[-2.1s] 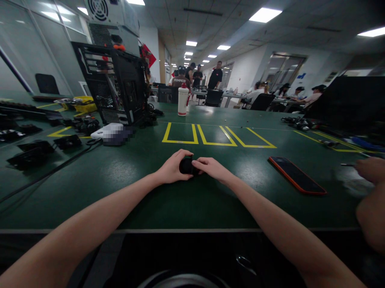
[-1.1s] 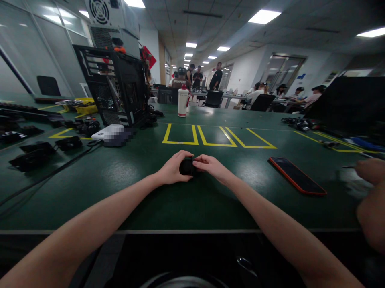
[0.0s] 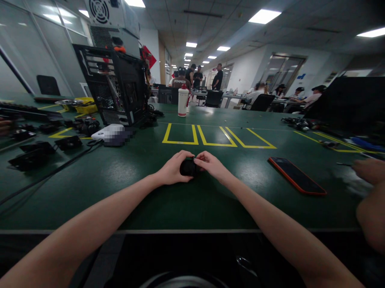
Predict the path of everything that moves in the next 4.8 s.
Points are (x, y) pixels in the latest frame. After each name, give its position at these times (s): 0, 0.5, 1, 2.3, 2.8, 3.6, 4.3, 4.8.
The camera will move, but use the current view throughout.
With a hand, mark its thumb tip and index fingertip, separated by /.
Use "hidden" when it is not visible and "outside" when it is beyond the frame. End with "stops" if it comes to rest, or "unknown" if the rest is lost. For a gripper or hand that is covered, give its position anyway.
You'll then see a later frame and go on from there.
left hand: (191, 178)/(195, 158) (192, 178)/(196, 159) (192, 178)/(196, 158) (192, 186)/(195, 165) (192, 185)/(195, 164) (193, 183)/(196, 162) (189, 178)/(192, 160) (192, 179)/(193, 159)
right hand: (195, 160)/(196, 162) (194, 172)/(194, 163) (193, 164)/(193, 162) (193, 172)/(194, 168) (194, 171)/(192, 165) (193, 170)/(192, 167) (194, 174)/(192, 163) (193, 173)/(193, 164)

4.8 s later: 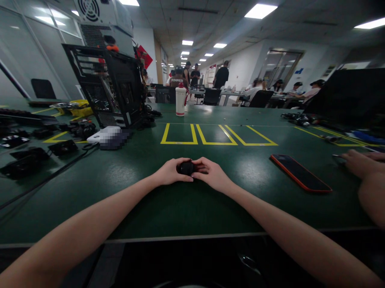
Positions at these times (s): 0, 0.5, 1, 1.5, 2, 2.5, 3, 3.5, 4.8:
left hand: (192, 181)/(193, 160) (193, 184)/(192, 161) (192, 186)/(193, 163) stops
right hand: (193, 175)/(192, 165) (196, 167)/(193, 164) (196, 167)/(194, 171) (196, 171)/(193, 169) (196, 174)/(193, 170) (195, 183)/(193, 168) (197, 183)/(193, 169) (196, 175)/(193, 168) (195, 181)/(192, 170)

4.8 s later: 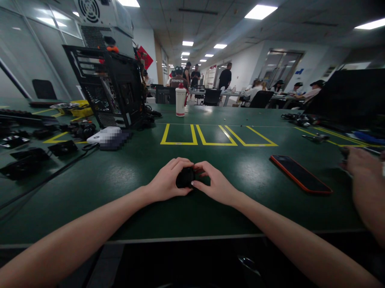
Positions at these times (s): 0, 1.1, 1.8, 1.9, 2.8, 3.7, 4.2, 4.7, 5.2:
right hand: (194, 182)/(192, 171) (193, 179)/(191, 171) (195, 179)/(192, 169) (194, 182)/(192, 171) (193, 179)/(190, 172) (193, 178)/(190, 170) stops

